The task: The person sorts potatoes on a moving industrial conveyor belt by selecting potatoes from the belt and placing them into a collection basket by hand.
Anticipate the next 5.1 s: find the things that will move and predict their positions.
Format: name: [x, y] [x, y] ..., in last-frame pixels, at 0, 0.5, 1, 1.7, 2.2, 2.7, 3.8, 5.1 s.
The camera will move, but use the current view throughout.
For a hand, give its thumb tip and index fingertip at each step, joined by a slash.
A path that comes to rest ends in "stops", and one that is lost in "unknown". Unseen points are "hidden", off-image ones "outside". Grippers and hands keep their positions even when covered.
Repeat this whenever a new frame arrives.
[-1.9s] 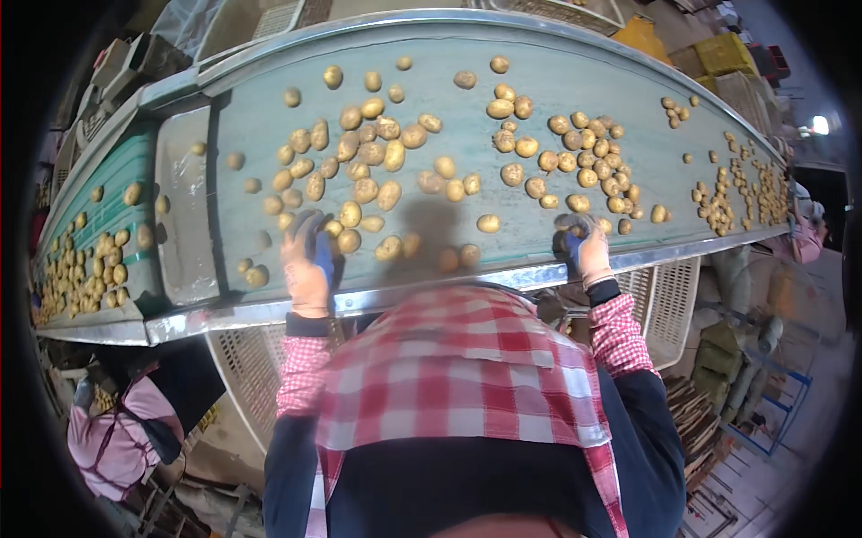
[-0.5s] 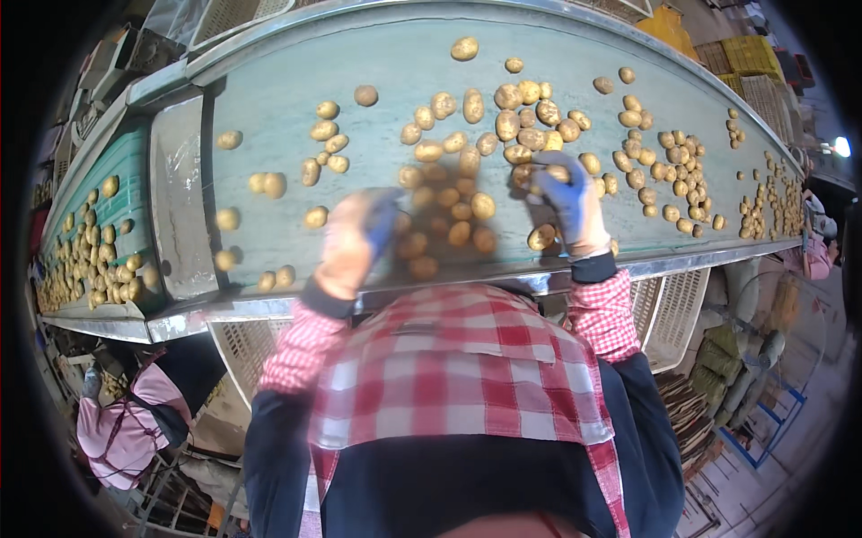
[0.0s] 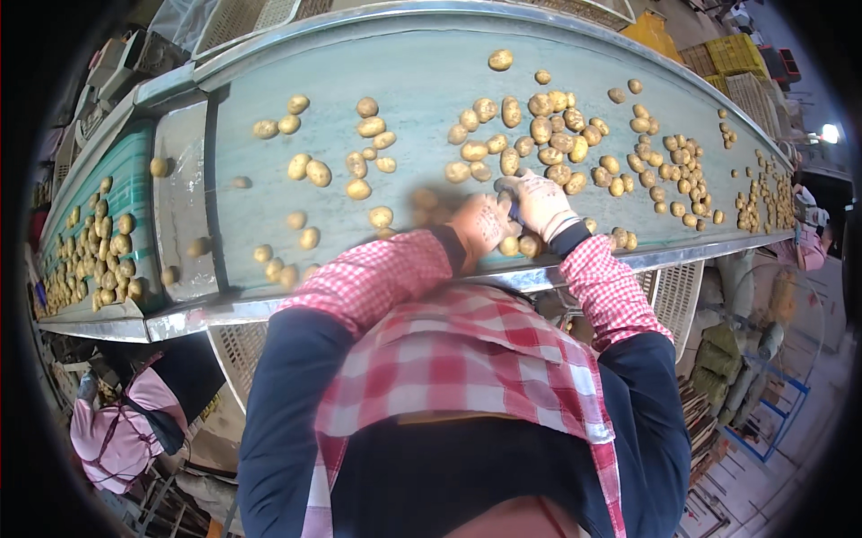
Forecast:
handful of small potatoes: [513, 204] [475, 226] [442, 221] [389, 177] [449, 160] hidden hidden hidden
left hand: [500, 230]/[504, 227] [462, 218]/[461, 183] [440, 141]/[446, 127] [393, 170]/[402, 146] [341, 93]/[358, 62] [289, 159]/[290, 144] [302, 165]/[287, 138] [263, 222]/[246, 198]
right hand: [512, 202]/[503, 185] [481, 207]/[460, 203] [472, 219]/[435, 207] [370, 177]/[373, 156] [419, 159]/[436, 150] [555, 275]/[566, 277] [450, 174]/[466, 154] [514, 89]/[510, 74]

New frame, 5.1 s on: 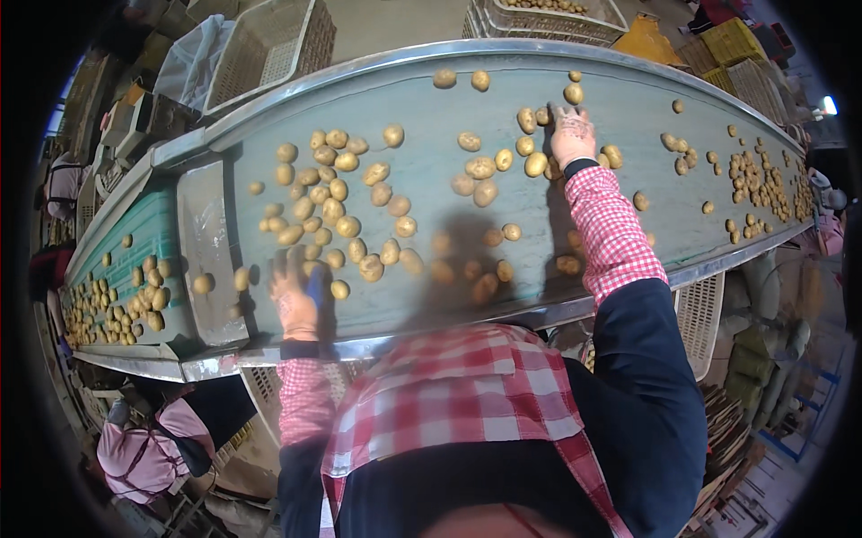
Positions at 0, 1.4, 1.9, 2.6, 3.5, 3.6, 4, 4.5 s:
handful of small potatoes: hidden hidden hidden [528, 277] [650, 242] [660, 240] [691, 230] [669, 222]
left hand: [316, 270]/[296, 246] [297, 297]/[282, 278] [320, 308]/[307, 280] [313, 307]/[294, 281] [614, 198]/[601, 177] [647, 184]/[642, 164] [645, 183]/[648, 168] [615, 192]/[623, 162]
right hand: [559, 121]/[553, 105] [386, 171]/[385, 162] [379, 194]/[381, 192] [546, 258]/[530, 248] [706, 207]/[700, 205] [700, 205]/[692, 202] [691, 204]/[670, 200] [679, 202]/[653, 197]

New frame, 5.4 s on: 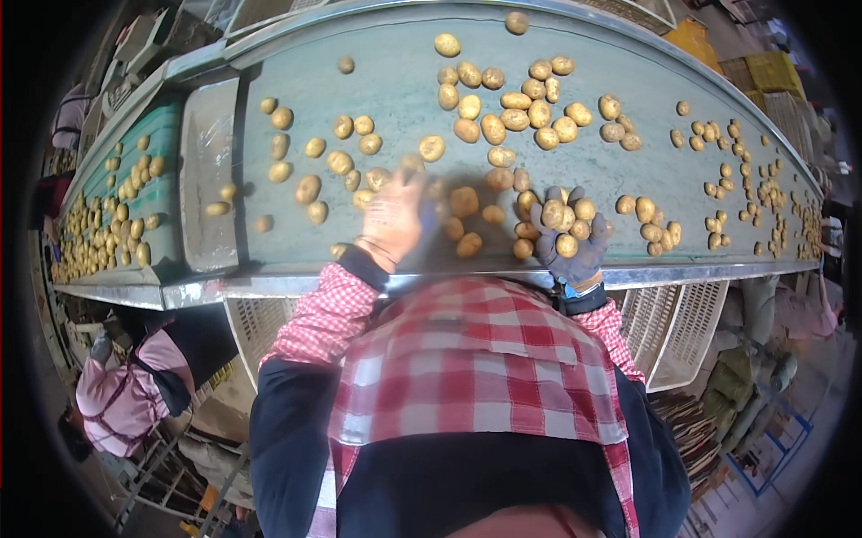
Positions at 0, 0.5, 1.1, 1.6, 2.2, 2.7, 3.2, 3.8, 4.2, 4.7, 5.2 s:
handful of small potatoes: [567, 222] [529, 220] [404, 221] [539, 360] hidden hidden hidden hidden hidden hidden hidden
left hand: [424, 200]/[426, 175] [479, 190]/[486, 173] [390, 230]/[410, 190] [245, 167]/[247, 146] [280, 254]/[278, 230] [226, 236]/[218, 219] [284, 192]/[298, 172] [204, 113]/[211, 93] [250, 231]/[241, 199] [239, 225]/[227, 192] [157, 246]/[144, 233]
right hand: [539, 223]/[543, 194] [546, 207]/[540, 185] [432, 205]/[402, 193] [557, 372]/[547, 360] [401, 198]/[424, 160] [292, 155]/[287, 136] [309, 212]/[301, 181] [365, 134]/[392, 91] [388, 149]/[400, 121] [287, 238]/[280, 210] [410, 179]/[436, 147]

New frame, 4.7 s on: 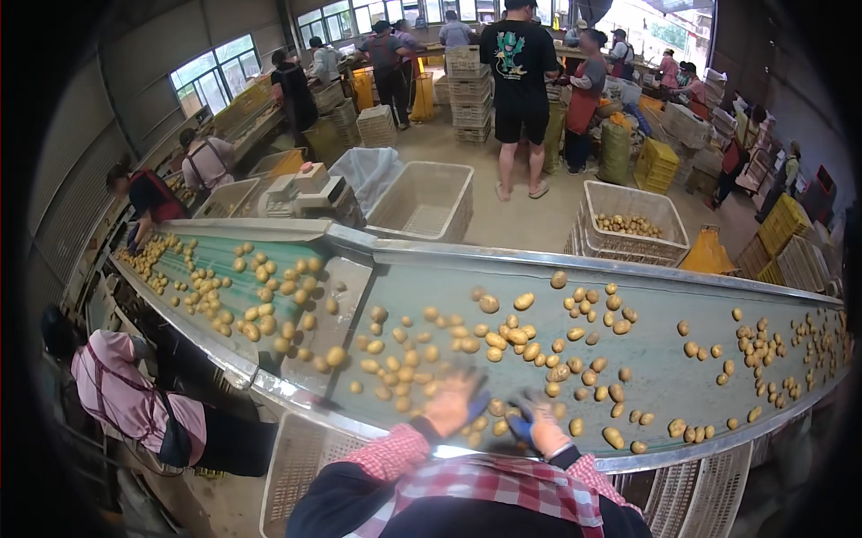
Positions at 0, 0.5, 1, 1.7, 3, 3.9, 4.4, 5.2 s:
left hand: [486, 397]/[485, 371] [360, 366]/[348, 345] [385, 386]/[381, 363] [395, 391]/[396, 366] [402, 352]/[404, 329] [387, 356]/[387, 332] [329, 329]/[318, 308] [326, 318]/[322, 298]
right hand: [513, 420]/[514, 400] [595, 402]/[611, 385] [534, 349]/[540, 335] [555, 387]/[559, 371] [414, 392]/[414, 380] [396, 375]/[401, 359] [514, 404]/[532, 389] [487, 331]/[505, 322]

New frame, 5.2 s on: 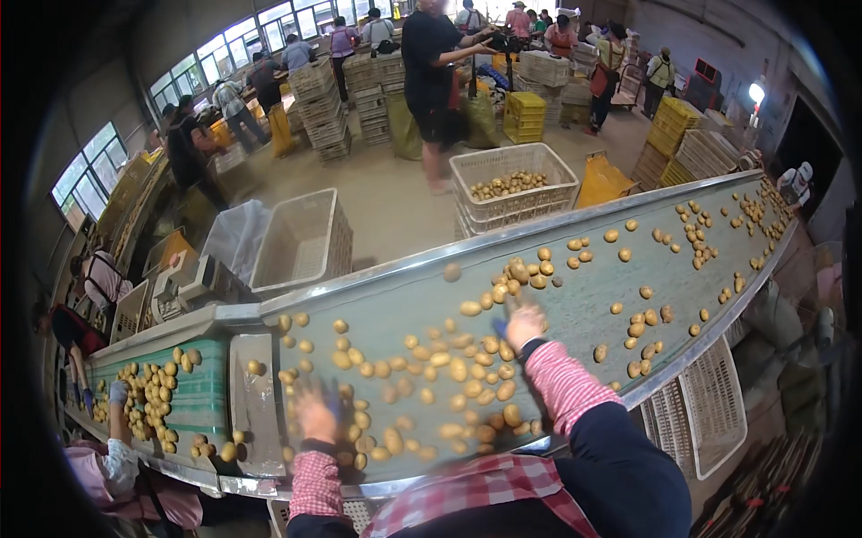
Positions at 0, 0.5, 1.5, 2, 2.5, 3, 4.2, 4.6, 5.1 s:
handful of small potatoes: hidden hidden hidden hidden hidden hidden [688, 262] [679, 271] [667, 282]
left hand: [336, 391]/[320, 371] [389, 377]/[382, 354] [662, 247]/[651, 231] [636, 294]/[623, 273] [665, 327]/[659, 310] [681, 353]/[676, 341] [633, 363]/[627, 346] [645, 333]/[643, 316] [603, 365]/[599, 350]
right hand: [507, 320]/[518, 304] [512, 378]/[511, 364] [689, 225]/[685, 218] [704, 277]/[701, 269] [712, 325]/[706, 309] [660, 313]/[649, 309] [685, 268]/[679, 258] [660, 336]/[654, 327] [669, 283]/[666, 275]

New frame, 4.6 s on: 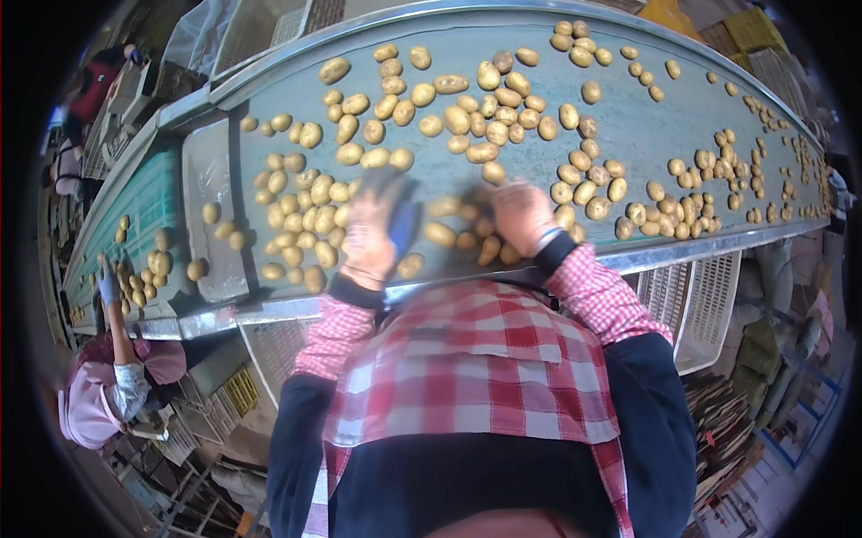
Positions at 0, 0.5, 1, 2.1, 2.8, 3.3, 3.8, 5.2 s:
handful of small potatoes: [574, 117] [558, 126] [592, 137] [454, 233] [421, 229] [373, 224] [543, 307] hidden
left hand: [408, 208]/[407, 180] [342, 233]/[340, 212] [388, 230]/[384, 205] [373, 195]/[380, 182] [340, 122]/[343, 107] [353, 219]/[353, 182] [271, 173]/[274, 154] [269, 235]/[256, 216]
right hand: [488, 211]/[485, 193] [557, 129]/[564, 113] [577, 131]/[574, 115] [460, 206]/[438, 205] [447, 196]/[411, 211] [357, 220]/[359, 194] [567, 305]/[552, 287] [455, 121]/[462, 118]

